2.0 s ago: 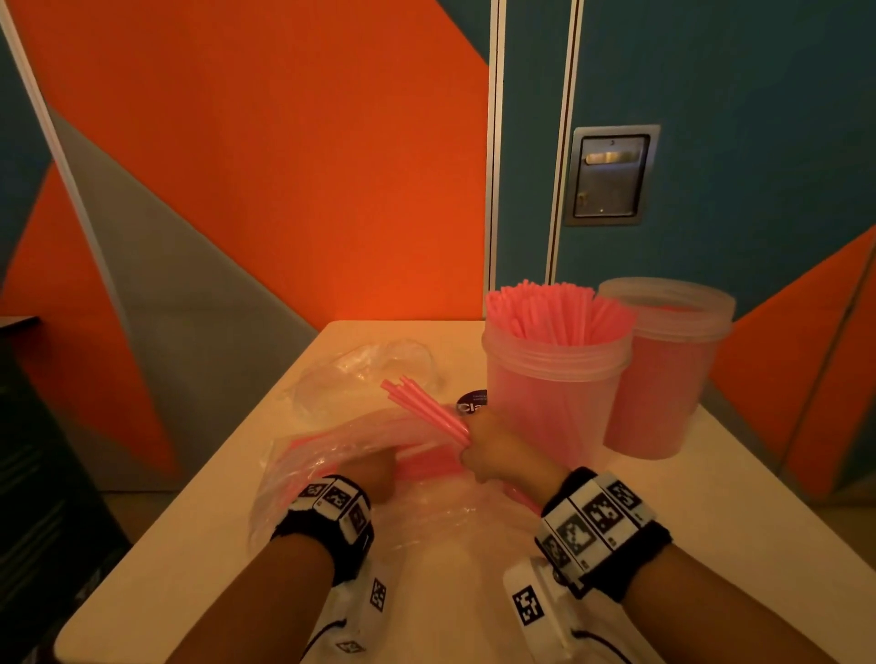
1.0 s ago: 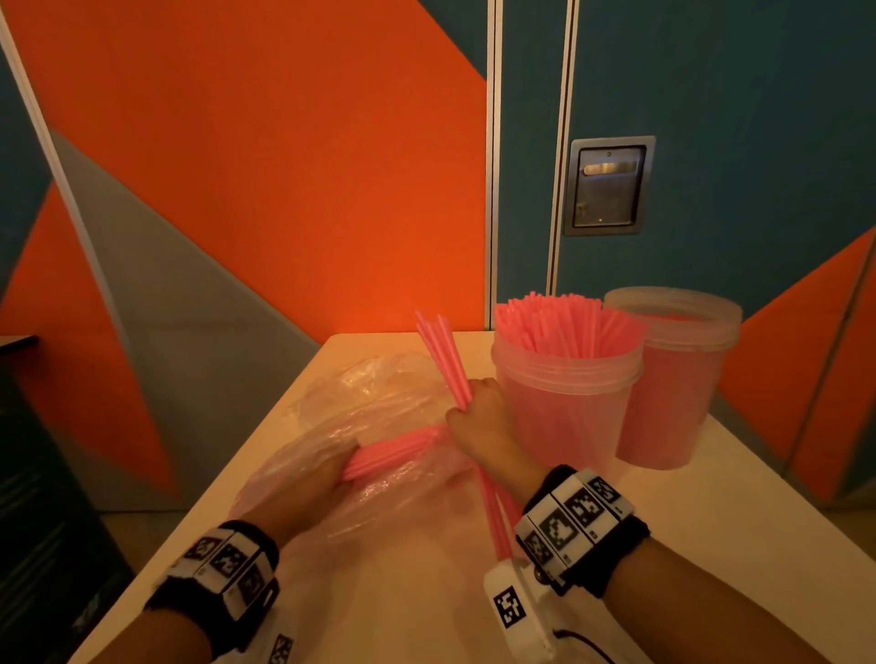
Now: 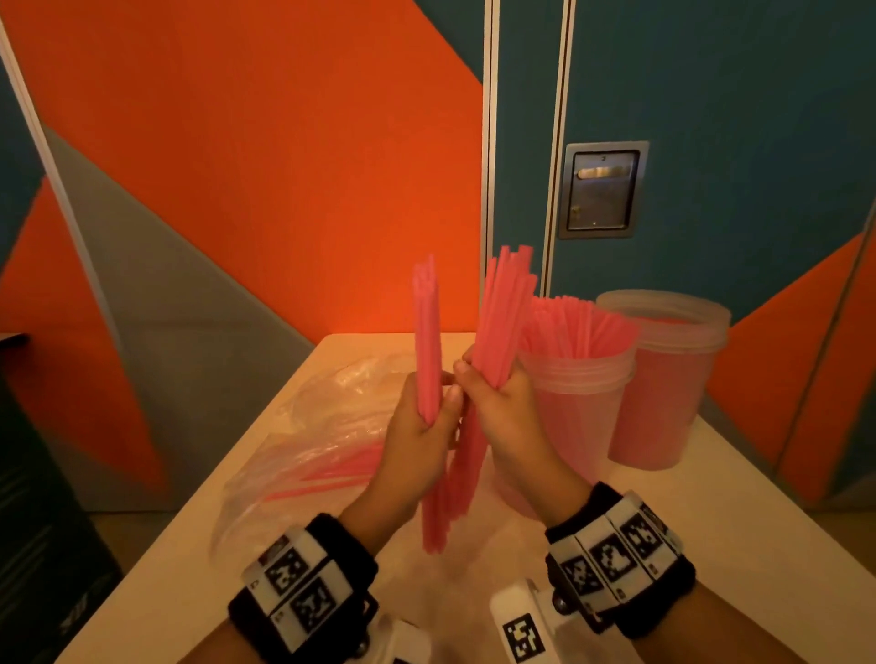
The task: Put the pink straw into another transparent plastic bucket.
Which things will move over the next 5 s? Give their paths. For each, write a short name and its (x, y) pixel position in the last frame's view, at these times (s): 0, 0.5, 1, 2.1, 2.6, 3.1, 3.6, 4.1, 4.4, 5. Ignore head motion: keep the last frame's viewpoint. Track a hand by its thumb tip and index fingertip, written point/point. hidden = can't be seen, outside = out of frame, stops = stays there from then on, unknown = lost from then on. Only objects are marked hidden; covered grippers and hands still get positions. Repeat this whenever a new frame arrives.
bunch of pink straws: (487, 376) (532, 440) (545, 431) (514, 453) (509, 454) (507, 466) (503, 471) (510, 466) (536, 383) (684, 171)
left hand: (460, 382)/(463, 372) (538, 446)/(539, 409) (582, 471)/(509, 390) (550, 417)/(535, 388) (547, 426)/(533, 398) (542, 449)/(531, 421) (530, 447)/(517, 431) (542, 478)/(522, 458) (541, 414)/(529, 387) (690, 200)/(676, 178)
right hand: (454, 363)/(459, 359) (491, 419)/(508, 396) (505, 412)/(511, 405) (502, 446)/(499, 424) (471, 502)/(486, 497) (540, 409)/(540, 336) (444, 341)/(453, 372) (472, 362)/(486, 365) (536, 295)/(555, 310) (692, 20)/(702, 11)

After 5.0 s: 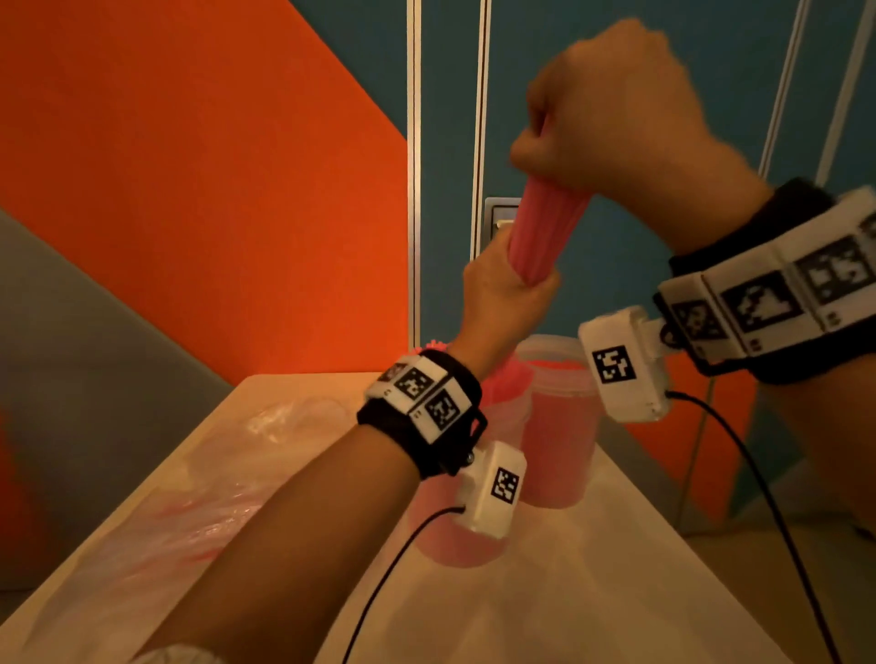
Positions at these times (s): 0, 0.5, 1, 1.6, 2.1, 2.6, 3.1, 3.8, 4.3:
bunch of pink straws: (538, 244) (498, 378) hidden hidden hidden hidden hidden hidden hidden
bunch of pink straws: (185, 534) (185, 534) (185, 534) (185, 534) (185, 534) (185, 534) (280, 543) (230, 547) (189, 530)
clear plastic straw package: (151, 555) (151, 555) (151, 555) (151, 555) (200, 555) (290, 539) (298, 547) (265, 544) (249, 534)
left hand: (550, 267)/(537, 248) (549, 350)/(478, 273) (448, 348)/(449, 330) (371, 377)/(385, 373) (255, 549)/(278, 534) (298, 526)/(307, 516) (327, 545)/(325, 501) (272, 535)/(280, 539) (247, 520)/(254, 516)
right hand: (522, 127)/(536, 118) (475, 305)/(484, 300) (473, 297)/(450, 319) (454, 297)/(437, 304) (287, 552)/(276, 558) (373, 606)/(360, 548) (379, 606)/(351, 538) (377, 499)/(350, 488) (368, 496)/(341, 475)

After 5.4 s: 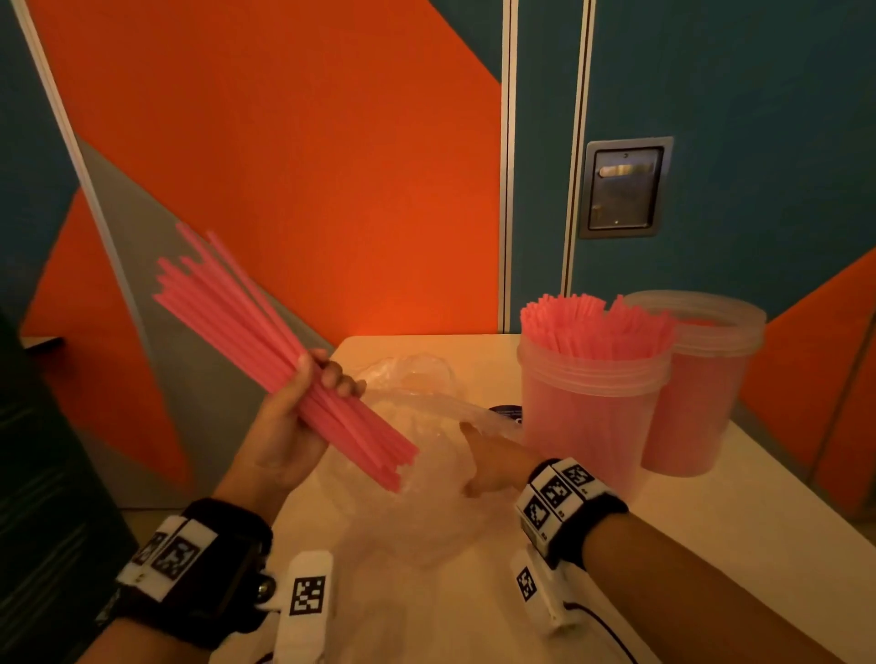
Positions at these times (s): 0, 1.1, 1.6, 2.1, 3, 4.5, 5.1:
bunch of pink straws: (287, 367) (586, 479) (588, 472) (653, 240) (667, 288) (628, 319) hidden
left hand: (318, 358)/(332, 360) (609, 490)/(601, 459) (611, 495)/(603, 469) (663, 281)/(649, 271) (653, 244)/(622, 201) (609, 255)/(616, 230) (618, 297)/(604, 283)
right hand: (459, 492)/(461, 419) (553, 357)/(564, 375) (549, 366)/(558, 375) (635, 74)/(671, 85) (625, 185)/(639, 198) (607, 262)/(578, 276) (640, 256)/(615, 261)

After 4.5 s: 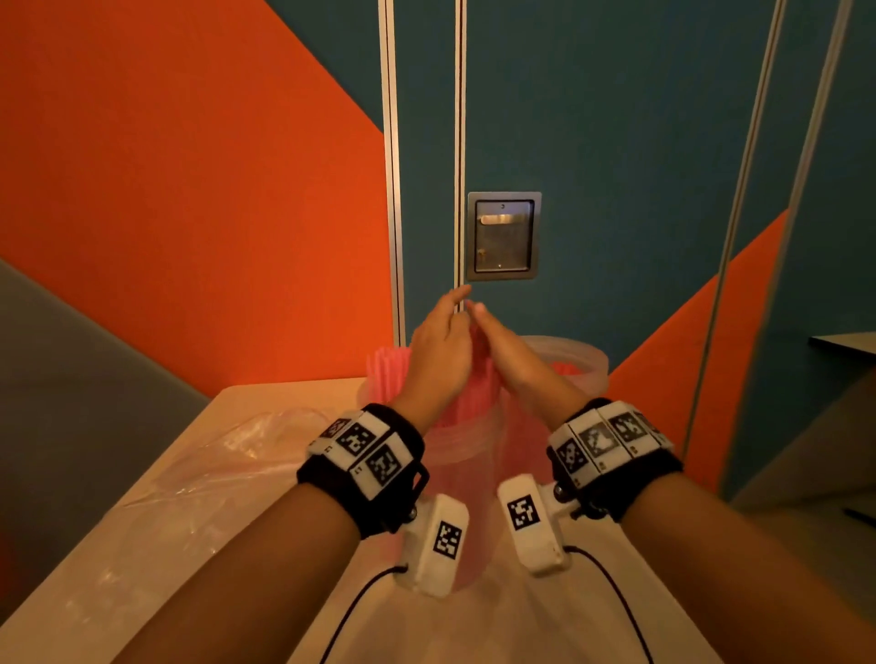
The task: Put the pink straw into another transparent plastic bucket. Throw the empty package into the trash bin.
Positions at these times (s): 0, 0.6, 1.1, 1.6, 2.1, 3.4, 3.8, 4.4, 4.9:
clear plastic straw package: (199, 507) (199, 507) (199, 507) (199, 507) (169, 569) (225, 545) (65, 611) outside outside
crumpled empty clear plastic bag: (260, 435) (260, 435) (260, 435) (260, 435) (260, 435) (216, 469) (101, 507) outside outside
left hand: (458, 313)/(467, 287) (472, 353)/(465, 335) (280, 359)/(289, 326) (186, 620)/(149, 522) (237, 583)/(248, 558) (199, 525)/(169, 530) (104, 636)/(109, 435) outside outside
right hand: (462, 318)/(437, 331) (488, 313)/(473, 314) (371, 367)/(356, 357) (275, 610)/(250, 519) (136, 562)/(180, 448) (240, 514)/(314, 410) (121, 507)/(103, 508) outside outside

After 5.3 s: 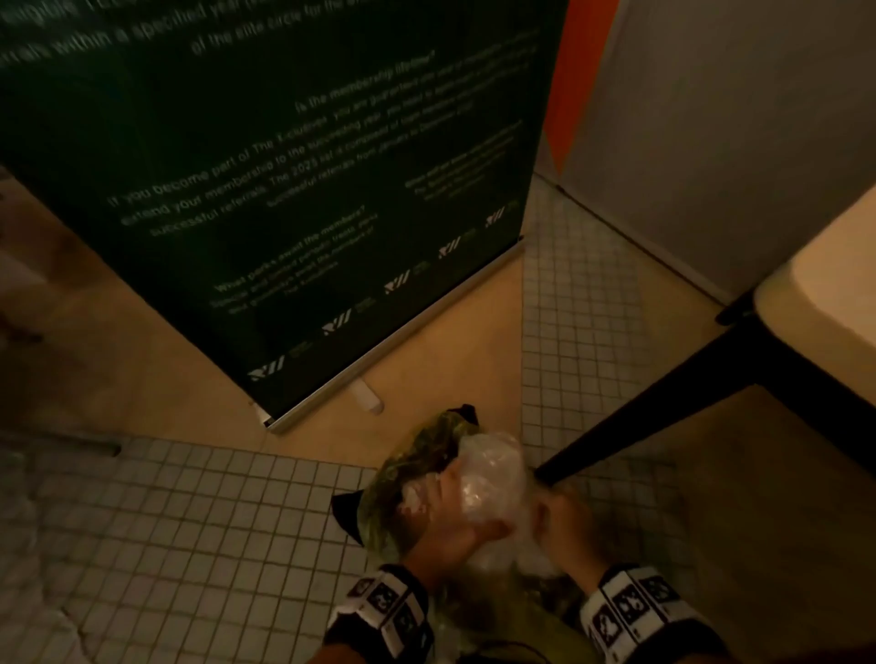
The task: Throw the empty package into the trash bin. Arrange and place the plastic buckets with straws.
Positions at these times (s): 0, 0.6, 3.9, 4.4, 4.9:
clear plastic straw package: (495, 500) (473, 517) hidden hidden hidden
crumpled empty clear plastic bag: (490, 472) (449, 491) hidden hidden hidden
left hand: (529, 517)/(463, 451) (451, 517)/(405, 496) unknown
right hand: (530, 516)/(523, 509) (522, 560)/(516, 562) unknown

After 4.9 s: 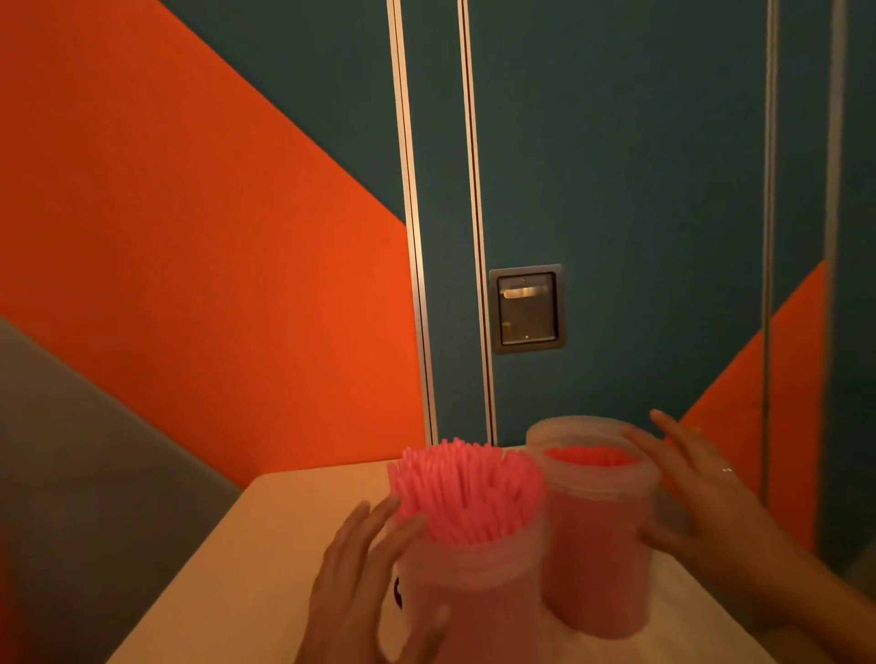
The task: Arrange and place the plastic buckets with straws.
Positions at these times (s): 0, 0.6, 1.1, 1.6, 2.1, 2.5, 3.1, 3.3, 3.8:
clear bucket with tall pink straws: (472, 568) (472, 585) (389, 532) (375, 498) (380, 498) (374, 495) (371, 490) stops
clear bucket with short red straws: (597, 527) (595, 528) (592, 530) (489, 493) (477, 481) (471, 479) stops
left hand: (438, 640)/(417, 532) (530, 623)/(373, 503) (426, 561)/(322, 493) (410, 508)/(325, 458) (413, 488)/(335, 449) (411, 507)/(323, 467) (398, 522)/(320, 474) (398, 520)/(321, 471) (391, 519)/(315, 473)
right hand: (621, 540)/(610, 430) (558, 526)/(668, 457) (557, 533)/(637, 486) (467, 502)/(529, 456) (458, 499)/(519, 452) (453, 512)/(528, 456) (448, 517)/(511, 468) (449, 516)/(514, 467) (457, 514)/(518, 465)

